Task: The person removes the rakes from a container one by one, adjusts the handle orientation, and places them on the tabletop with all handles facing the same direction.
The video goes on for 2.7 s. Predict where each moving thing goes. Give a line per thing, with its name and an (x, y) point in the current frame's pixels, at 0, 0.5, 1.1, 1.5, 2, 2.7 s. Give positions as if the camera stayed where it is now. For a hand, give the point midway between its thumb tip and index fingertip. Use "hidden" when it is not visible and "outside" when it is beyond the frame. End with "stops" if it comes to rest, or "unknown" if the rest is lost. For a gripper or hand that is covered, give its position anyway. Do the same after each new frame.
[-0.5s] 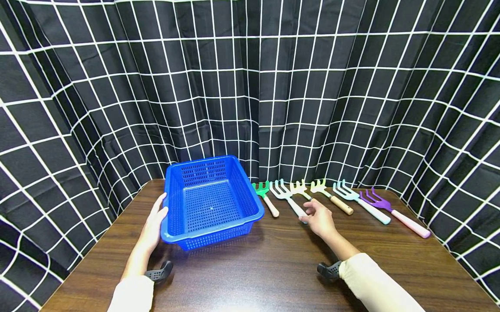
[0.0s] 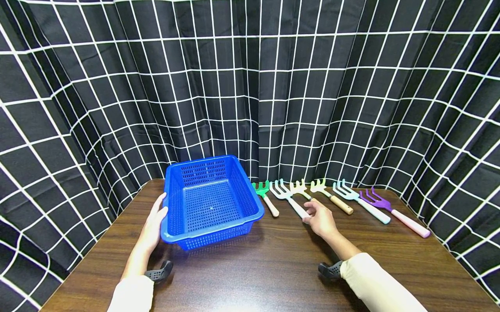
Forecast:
right hand: (310, 213) (312, 212) (289, 206) (277, 209) (281, 210) (284, 210)

